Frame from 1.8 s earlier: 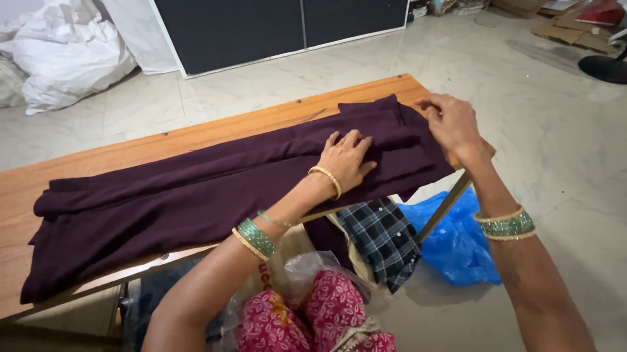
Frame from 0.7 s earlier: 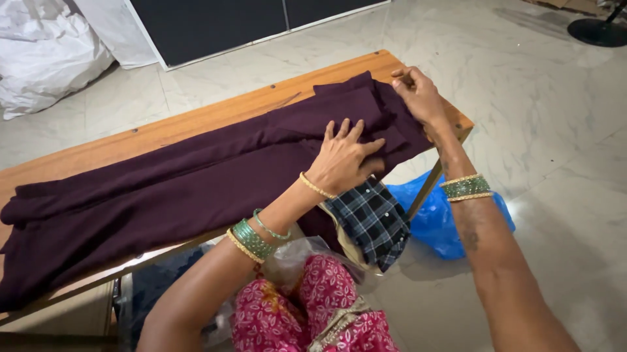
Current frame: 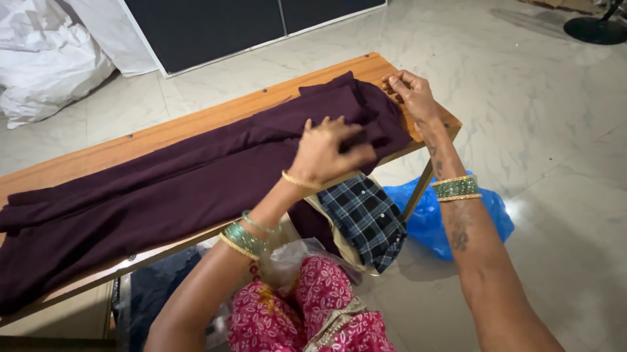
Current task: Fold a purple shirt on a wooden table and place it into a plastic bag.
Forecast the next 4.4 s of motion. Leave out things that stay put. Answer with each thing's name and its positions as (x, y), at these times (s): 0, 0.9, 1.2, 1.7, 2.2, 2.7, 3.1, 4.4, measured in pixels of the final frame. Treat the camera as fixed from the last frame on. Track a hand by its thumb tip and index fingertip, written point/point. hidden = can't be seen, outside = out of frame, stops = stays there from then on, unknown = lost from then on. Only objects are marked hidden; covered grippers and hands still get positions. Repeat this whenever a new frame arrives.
purple shirt: (214, 178) (190, 179) (181, 184) (175, 180) (175, 181) (175, 183) (176, 184) (203, 176)
left hand: (366, 154)/(360, 128) (317, 96)/(316, 101) (310, 92)/(311, 99) (317, 98)/(315, 98) (320, 100)/(316, 98) (324, 99)/(321, 97) (325, 103)/(321, 99) (351, 156)/(345, 126)
right hand: (390, 77)/(384, 83) (372, 119)/(374, 69) (383, 114)/(369, 97) (350, 125)/(345, 123) (338, 129)/(336, 126) (329, 124)/(340, 128) (319, 136)/(332, 130) (319, 105)/(316, 89)

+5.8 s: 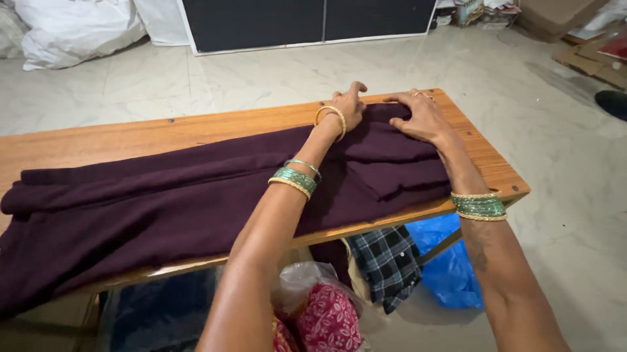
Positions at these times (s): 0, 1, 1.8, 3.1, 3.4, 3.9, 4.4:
purple shirt: (225, 191) (233, 198) (233, 194) (244, 197) (255, 195) (288, 177) (301, 168)
left hand: (363, 108)/(363, 93) (377, 120)/(362, 122) (366, 112)/(366, 110) (352, 151)/(334, 124) (248, 182)/(225, 156) (101, 193)/(87, 172) (81, 191)/(71, 191)
right hand: (392, 124)/(387, 101) (403, 120)/(397, 114) (398, 112)/(407, 107) (368, 162)/(365, 138) (352, 155)/(350, 131) (359, 137)/(357, 117) (386, 131)/(386, 113)

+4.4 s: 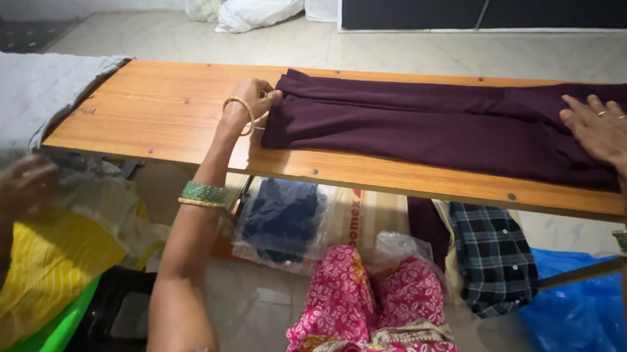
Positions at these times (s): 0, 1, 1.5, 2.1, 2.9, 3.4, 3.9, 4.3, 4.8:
left hand: (280, 95)/(271, 94) (280, 89)/(288, 78) (281, 100)/(288, 93) (290, 94)/(286, 72) (362, 100)/(360, 85) (396, 106)/(396, 102) (380, 93)/(386, 87) (322, 104)/(335, 84) (295, 93)/(297, 84)
right hand: (561, 113)/(566, 95) (552, 119)/(560, 102) (556, 115)/(566, 97) (555, 119)/(562, 101) (559, 117)/(568, 101) (556, 115)/(562, 100) (559, 112)/(564, 97) (559, 110)/(567, 95) (488, 108)/(486, 95)

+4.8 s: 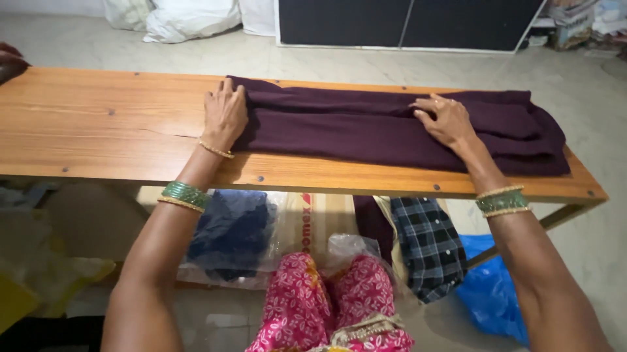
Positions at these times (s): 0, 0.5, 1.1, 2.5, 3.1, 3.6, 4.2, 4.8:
purple shirt: (387, 125) (384, 126) (393, 127) (387, 128) (391, 136) (391, 134) (391, 132) (366, 134)
left hand: (237, 104)/(239, 95) (228, 84)/(230, 80) (228, 97)/(246, 76) (240, 120)/(250, 112) (244, 108)/(237, 101) (238, 94)/(228, 91) (249, 98)/(226, 95) (202, 112)/(174, 98)
right hand: (416, 115)/(414, 104) (421, 118)/(417, 110) (418, 127)/(418, 111) (420, 117)/(427, 118) (455, 95)/(450, 97) (443, 111)/(443, 97) (445, 106)/(444, 103) (390, 103)/(398, 94)

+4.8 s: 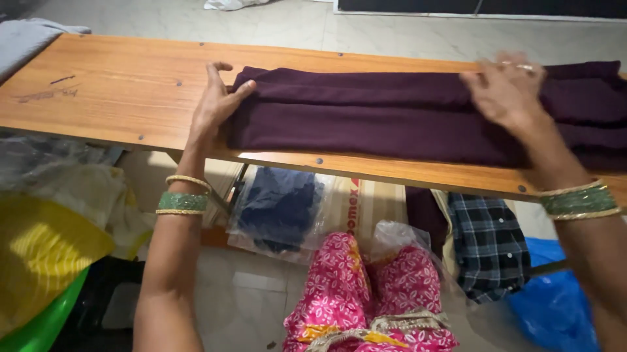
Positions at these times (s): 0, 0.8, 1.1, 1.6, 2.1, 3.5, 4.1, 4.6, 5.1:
purple shirt: (426, 115) (426, 108) (463, 112) (475, 116) (484, 108) (481, 133) (485, 194) (478, 122) (493, 101)
left hand: (252, 81)/(227, 65) (263, 38)/(260, 21) (366, 37)/(365, 24) (408, 61)/(402, 49) (399, 90)/(389, 70) (359, 181)/(416, 141) (405, 231)/(453, 185) (452, 79)/(428, 77) (468, 54)/(463, 40)
right hand: (460, 81)/(472, 69) (320, 127)/(328, 92) (350, 151)/(357, 113) (462, 130)/(453, 123) (394, 160)/(394, 125) (466, 199)/(470, 168) (501, 232)/(495, 219) (513, 111)/(530, 108) (538, 80)/(543, 62)

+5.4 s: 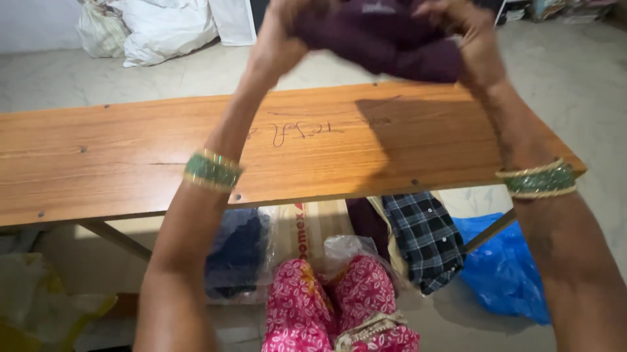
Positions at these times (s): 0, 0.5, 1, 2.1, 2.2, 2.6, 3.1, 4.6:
purple shirt: (377, 39) (341, 135) (350, 140) (323, 157) (325, 148) (329, 143) (329, 144) (326, 138)
left hand: (326, 48)/(329, 25) (290, 169)/(300, 147) (320, 154)/(318, 145) (302, 115)/(303, 87) (304, 113)/(302, 83) (321, 100)/(318, 87) (318, 106)/(314, 90) (330, 112)/(316, 104)
right hand: (422, 40)/(418, 36) (391, 158)/(380, 142) (396, 140)/(389, 129) (358, 122)/(357, 105) (357, 104)/(351, 93) (351, 101)/(348, 94) (350, 102)/(348, 93) (341, 175)/(323, 139)

